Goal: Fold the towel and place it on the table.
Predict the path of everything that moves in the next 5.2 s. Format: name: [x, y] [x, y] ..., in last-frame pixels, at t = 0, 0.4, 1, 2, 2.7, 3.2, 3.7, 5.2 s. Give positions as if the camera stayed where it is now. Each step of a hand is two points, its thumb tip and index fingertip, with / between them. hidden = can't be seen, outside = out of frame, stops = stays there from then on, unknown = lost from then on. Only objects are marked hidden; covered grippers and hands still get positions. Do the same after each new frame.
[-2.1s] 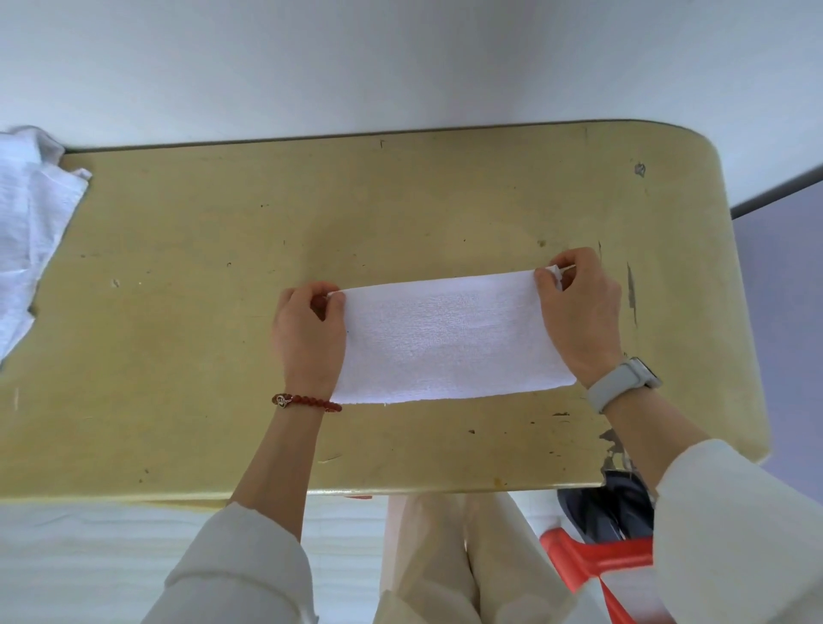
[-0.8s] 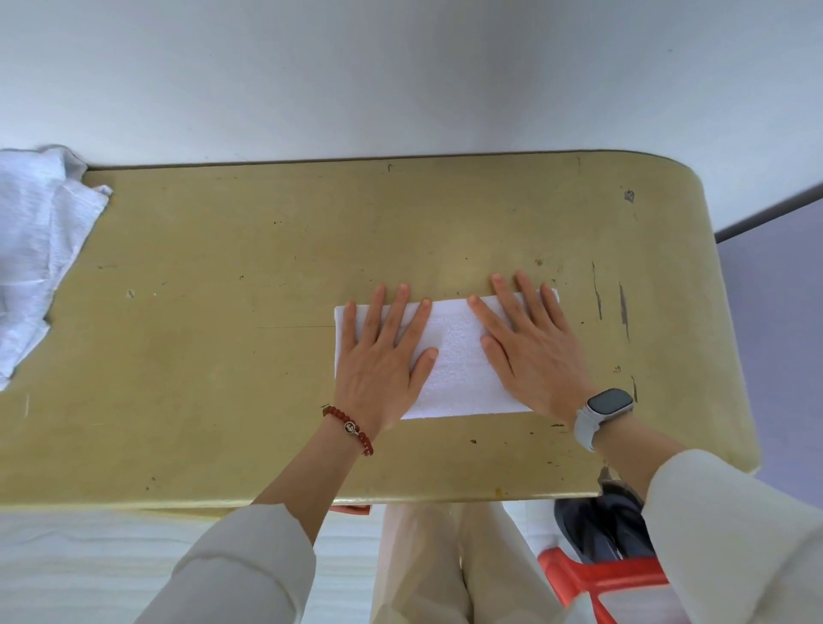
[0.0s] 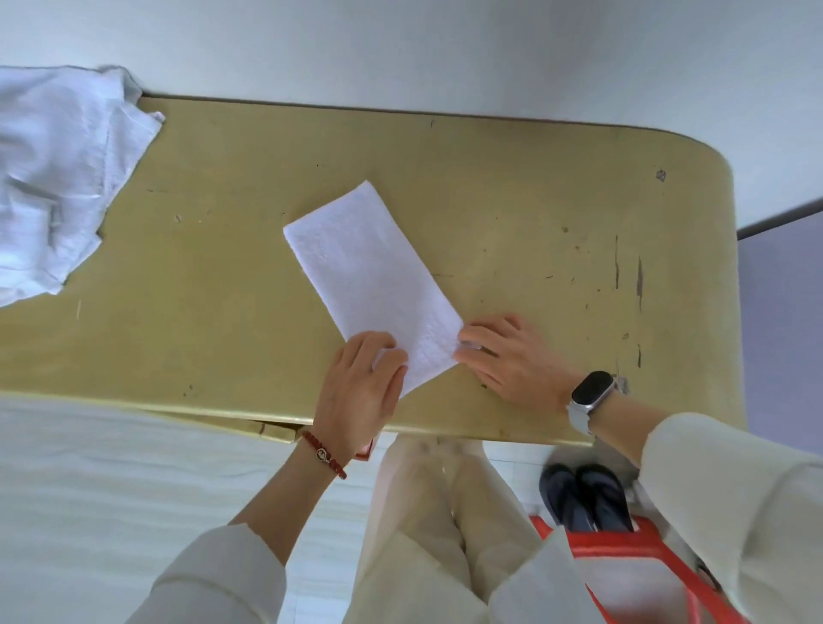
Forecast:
small white towel: [375, 286] [370, 283] [368, 279] [370, 302] [374, 285] stops
left hand: [395, 360]/[399, 357] [392, 375]/[391, 371] [380, 382]/[394, 369] [352, 357]/[347, 340] [311, 254]/[317, 263] [314, 249]/[309, 272] [356, 294]/[333, 263] [342, 323]/[335, 323]
right hand: [476, 350]/[463, 352] [475, 339]/[469, 347] [479, 344]/[460, 337] [430, 321]/[439, 320] [406, 226]/[408, 232] [401, 222]/[414, 228] [381, 282]/[371, 254] [424, 255]/[436, 251]

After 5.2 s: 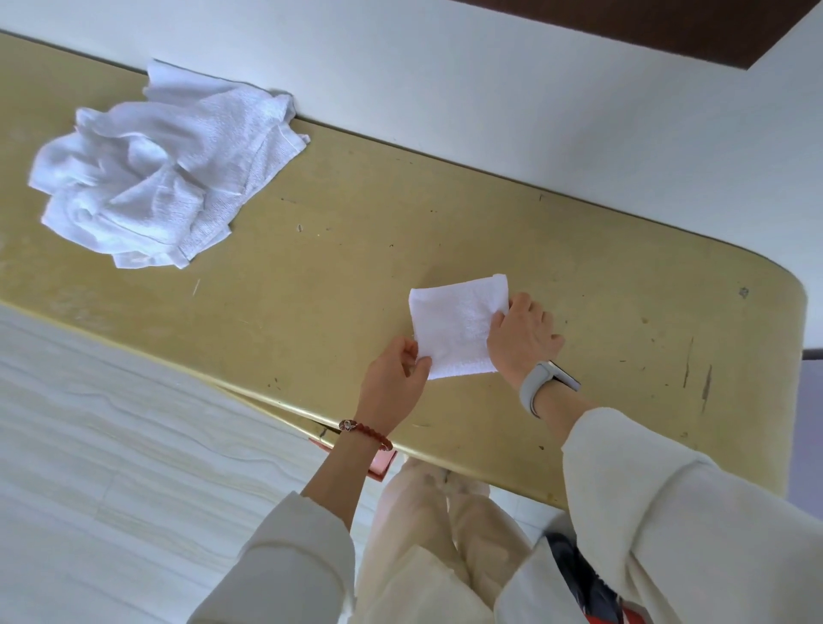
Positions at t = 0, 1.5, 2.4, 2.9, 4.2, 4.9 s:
small white towel: [458, 327] [463, 332] outside hidden hidden outside
left hand: [426, 357]/[419, 354] [414, 328]/[414, 344] outside unknown
right hand: [510, 312]/[519, 311] [504, 326]/[511, 333] outside outside outside outside

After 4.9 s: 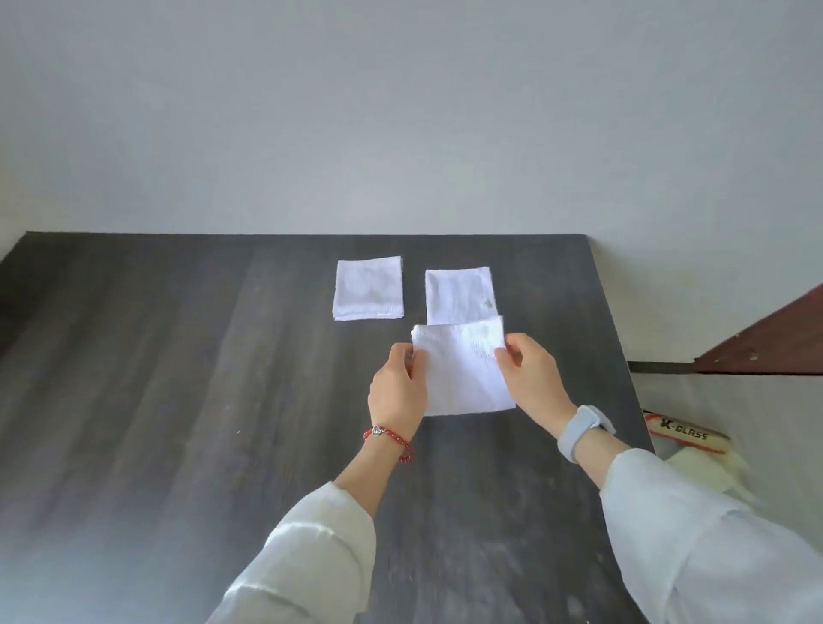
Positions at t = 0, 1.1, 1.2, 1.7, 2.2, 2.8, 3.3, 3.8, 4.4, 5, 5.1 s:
small white towel: [462, 368] [463, 283] [464, 281] [460, 283] [502, 292] hidden hidden hidden hidden hidden hidden
left hand: [417, 353]/[417, 358] [432, 291]/[428, 267] [437, 303]/[441, 278] [451, 293]/[443, 265] [647, 257]/[637, 232] unknown
right hand: [500, 347]/[498, 347] [492, 277]/[493, 274] [494, 274]/[493, 263] [477, 294]/[480, 271] [747, 298]/[720, 281] unknown

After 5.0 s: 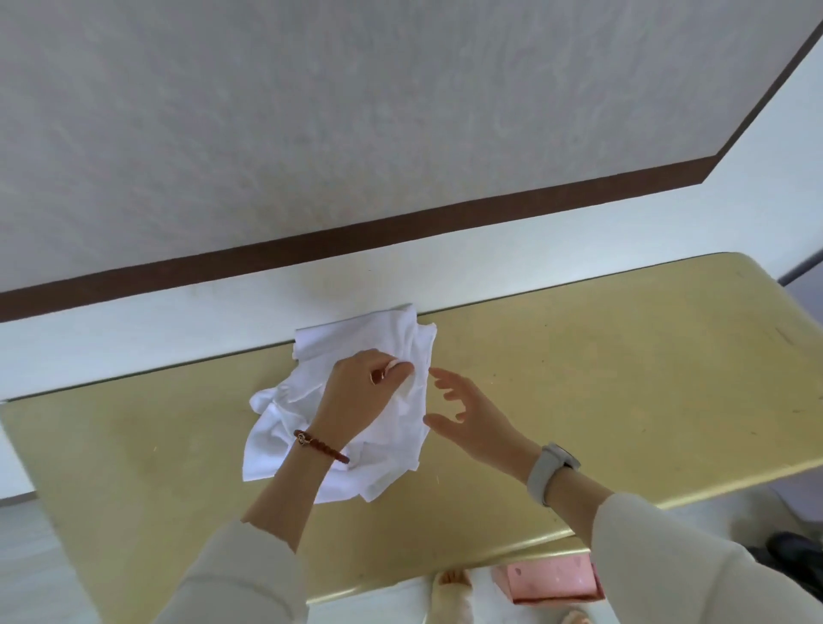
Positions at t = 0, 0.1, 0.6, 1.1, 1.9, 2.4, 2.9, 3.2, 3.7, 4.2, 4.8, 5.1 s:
small white towel: [386, 425] [396, 409] [689, 343] outside [749, 398] [719, 378] [709, 371] [705, 371] [705, 369] stops
left hand: [405, 362]/[394, 387] [420, 332]/[408, 359] [620, 255]/[612, 287] [744, 207]/[753, 201] [668, 428]/[666, 429] [627, 363]/[631, 374] [619, 354]/[624, 364] [617, 355]/[616, 366] [656, 347]/[645, 349] [660, 342]/[656, 350] [674, 360]/[647, 349] [668, 360]/[637, 348]
right hand: [424, 415]/[425, 371] [409, 389]/[409, 355] [659, 292]/[666, 309] outside [814, 412]/[797, 410] [752, 340]/[743, 344] [740, 331]/[732, 334] [735, 330]/[729, 331] [705, 338]/[690, 338] [689, 334]/[682, 344] [704, 348]/[682, 340] [709, 350]/[681, 340]

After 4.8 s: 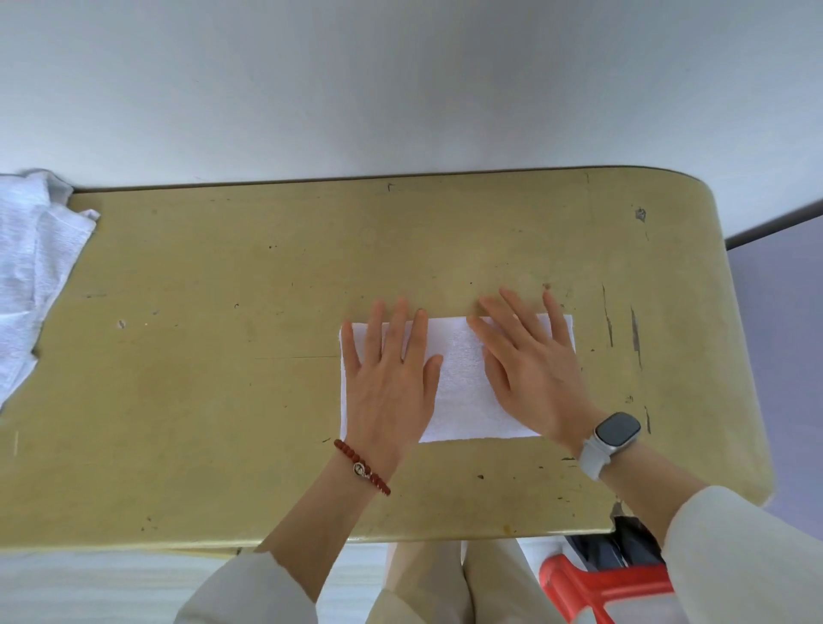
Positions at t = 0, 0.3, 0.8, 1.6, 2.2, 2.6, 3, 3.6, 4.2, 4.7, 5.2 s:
small white towel: [457, 378] [455, 374] [381, 364] [371, 351] [363, 355] [348, 346] [342, 348] [394, 411] [384, 371] [383, 365] [370, 366]
left hand: [429, 351]/[415, 320] [423, 348]/[410, 313] [357, 321]/[344, 276] [391, 465]/[403, 452] [378, 465]/[394, 460] [367, 448]/[363, 427] [336, 433]/[340, 430] [394, 515]/[389, 500] [321, 335]/[324, 340] [322, 322]/[318, 338] [310, 318]/[305, 345]
right hand: [490, 341]/[476, 316] [491, 347]/[481, 314] [486, 422]/[469, 400] [492, 418]/[484, 413] [476, 410]/[466, 404] [462, 388]/[437, 380] [449, 373]/[448, 375] [477, 466]/[474, 467] [416, 303]/[402, 300] [411, 294]/[405, 292] [396, 340]/[384, 315]

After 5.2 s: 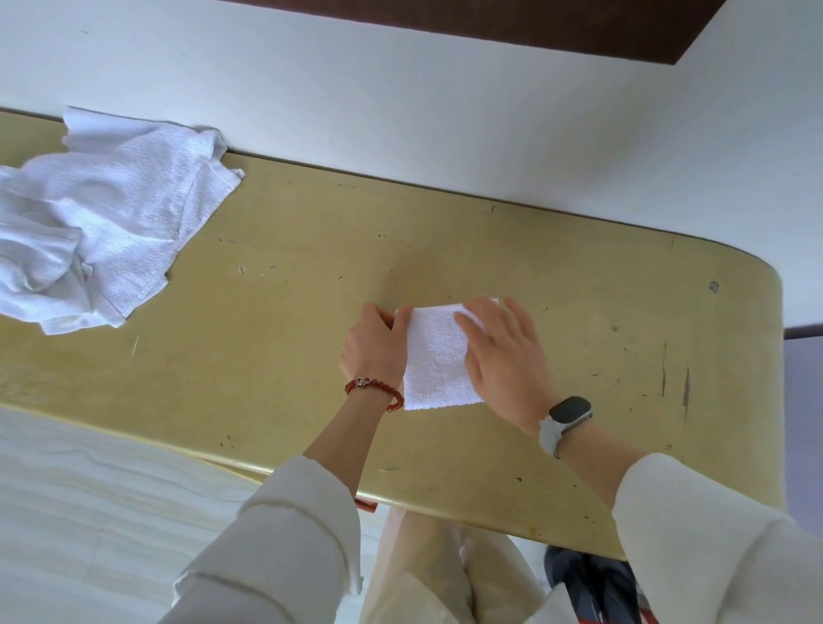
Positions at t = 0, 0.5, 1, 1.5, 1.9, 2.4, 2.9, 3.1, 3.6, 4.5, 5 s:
small white towel: [444, 355] [437, 349] [449, 351] [445, 348] [384, 448] outside hidden hidden hidden hidden hidden
left hand: [401, 302]/[391, 324] [428, 354]/[406, 324] [396, 333]/[388, 330] [399, 334]/[391, 332] [320, 454]/[334, 454] outside unknown
right hand: [475, 338]/[465, 315] [442, 354]/[434, 316] [499, 330]/[508, 330] [489, 333]/[494, 333] [433, 405]/[428, 397] outside unknown

